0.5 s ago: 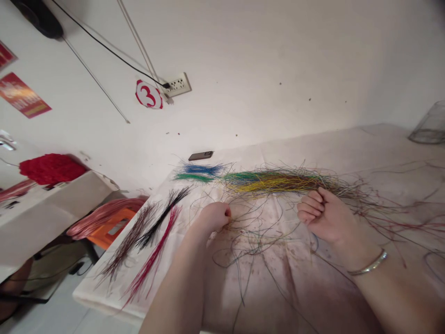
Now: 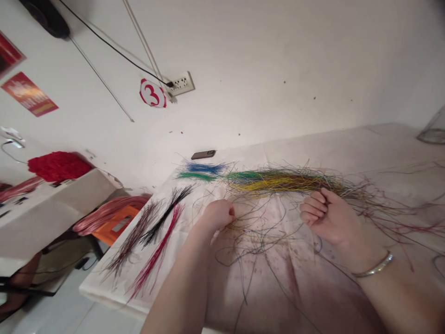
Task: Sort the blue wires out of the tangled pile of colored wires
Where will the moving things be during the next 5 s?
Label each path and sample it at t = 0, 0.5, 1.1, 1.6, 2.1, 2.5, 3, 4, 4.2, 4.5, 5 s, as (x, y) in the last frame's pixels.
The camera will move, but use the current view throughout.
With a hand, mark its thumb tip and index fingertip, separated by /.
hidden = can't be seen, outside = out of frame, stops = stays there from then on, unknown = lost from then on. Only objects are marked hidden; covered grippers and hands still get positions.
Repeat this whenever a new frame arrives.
bunch of white wires: (314, 212) (314, 211) (313, 212) (313, 213) (312, 213) (304, 205) (318, 201) (310, 197) (310, 204) (317, 213) (316, 212)
single white wire: hidden hidden hidden hidden (248, 196) (274, 207) (286, 207) (285, 214) hidden hidden hidden
left hand: (228, 219)/(230, 222) (228, 204)/(231, 205) (226, 219)/(229, 220) (236, 223)/(236, 224) (244, 202)/(242, 205) (267, 214)/(266, 218) (268, 219)/(271, 222) (273, 222)/(275, 225) (270, 215)/(270, 219) (236, 195)/(237, 196) (240, 202)/(245, 200)
right hand: (314, 191)/(327, 203) (315, 190)/(327, 203) (312, 192)/(324, 204) (312, 193)/(324, 204) (311, 190)/(322, 204) (281, 205)/(277, 205) (305, 188)/(301, 196) (294, 194)/(286, 201) (307, 186)/(303, 196) (320, 187)/(326, 194) (313, 191)/(322, 196)

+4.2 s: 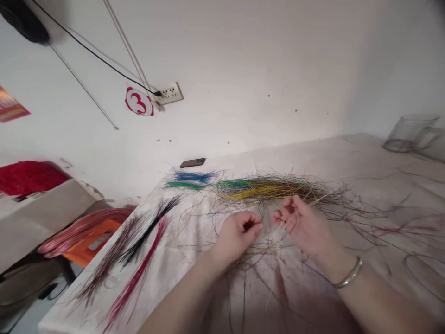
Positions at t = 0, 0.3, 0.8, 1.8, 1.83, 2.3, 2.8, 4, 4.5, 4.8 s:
bunch of white wires: (296, 212) (303, 221) (301, 219) (292, 210) (292, 210) (291, 211) (291, 219) (294, 228) (295, 227) (301, 224)
single white wire: hidden hidden (231, 213) (270, 202) (272, 200) (276, 204) hidden hidden hidden hidden
small tangle of mixed wires: (257, 252) (257, 252) (257, 252) hidden hidden hidden hidden (252, 248) (246, 251) (243, 254)
left hand: (258, 225)/(259, 229) (225, 205)/(226, 206) (230, 212)/(235, 210) (275, 242)/(287, 223) (275, 242)/(288, 224) (276, 238)/(292, 236) (278, 239)/(289, 246) (258, 234)/(257, 218) (250, 226)/(252, 229) (234, 207)/(236, 208)
right hand: (292, 195)/(289, 204) (304, 195)/(310, 201) (298, 199)/(306, 204) (278, 204)/(272, 210) (276, 206)/(271, 210) (278, 204)/(276, 213) (288, 196)/(281, 204) (294, 199)/(301, 211) (294, 199)/(300, 211) (304, 196)/(309, 207)

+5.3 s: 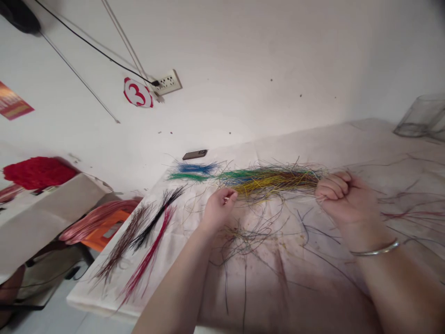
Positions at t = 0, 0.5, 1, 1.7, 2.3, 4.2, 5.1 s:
bunch of white wires: (330, 193) (332, 192) (326, 197) (317, 199) (283, 217) (201, 210) (185, 204)
small tangle of mixed wires: (243, 239) (245, 244) (257, 223) (261, 179) hidden hidden hidden
left hand: (235, 194)/(237, 195) (250, 267)/(240, 224) (259, 221)/(253, 225) (279, 182)/(274, 168) (267, 213)/(275, 208) (209, 209)/(208, 207) (192, 201)/(190, 199)
right hand: (340, 179)/(349, 184) (346, 176)/(354, 183) (336, 179)/(345, 184) (326, 176)/(334, 184) (270, 207)/(280, 217) (254, 227)/(258, 238) (253, 226)/(256, 237)

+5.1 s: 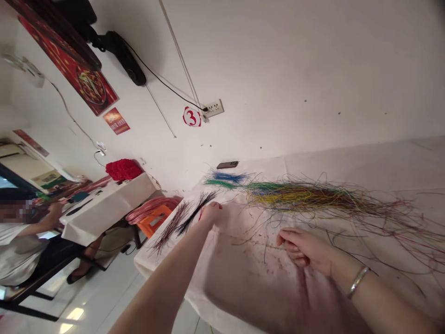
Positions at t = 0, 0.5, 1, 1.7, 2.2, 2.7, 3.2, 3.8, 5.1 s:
thin blue wire: hidden hidden hidden hidden hidden hidden hidden (285, 226) (262, 207)
right hand: (277, 233)/(280, 243) (277, 232)/(279, 243) (277, 232)/(279, 243) (278, 233)/(280, 243) (272, 245)/(275, 254) (273, 241)/(274, 248) (286, 217)/(277, 220) (293, 216)/(288, 220) (334, 220)/(337, 224)

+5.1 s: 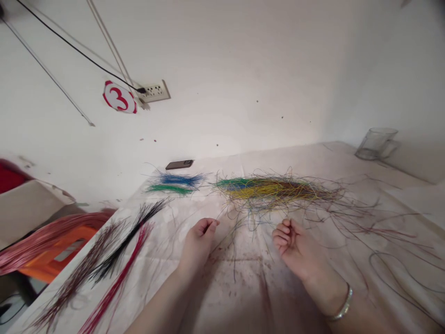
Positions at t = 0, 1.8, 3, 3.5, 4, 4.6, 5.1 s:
thin blue wire: (221, 217) (216, 216) (214, 215) stops

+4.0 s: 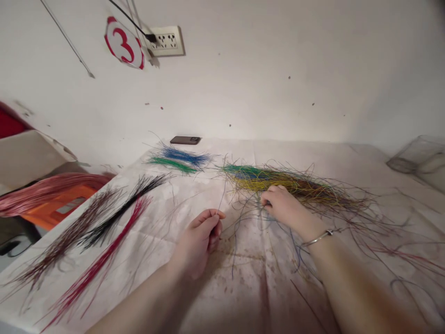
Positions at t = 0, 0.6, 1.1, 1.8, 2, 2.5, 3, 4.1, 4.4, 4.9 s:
thin blue wire: (222, 200) (218, 201) (219, 200) (213, 197) (211, 197) (220, 199) (235, 216) (211, 198) (211, 198) (216, 200)
thin blue wire: hidden hidden (236, 235) (236, 230) (240, 219) (258, 207) (245, 210) (210, 196) (214, 194) (217, 197)
thin blue wire: hidden hidden hidden hidden hidden hidden hidden (238, 226) (240, 227) (240, 217)
left hand: (221, 216)/(222, 219) (219, 215)/(219, 216) (219, 216)/(220, 217) (215, 214)/(217, 214) (213, 213)/(214, 214) (219, 215)/(220, 217) (234, 227)/(236, 233) (215, 213)/(214, 215) (216, 213)/(215, 216) (218, 213)/(219, 217)
right hand: (267, 207)/(264, 207) (267, 208)/(263, 209) (246, 223)/(245, 227) (243, 214)/(243, 217) (247, 201)/(249, 204) (268, 177)/(269, 181) (255, 184)/(258, 190) (254, 221)/(251, 222) (257, 218)/(256, 223) (250, 213)/(252, 217)

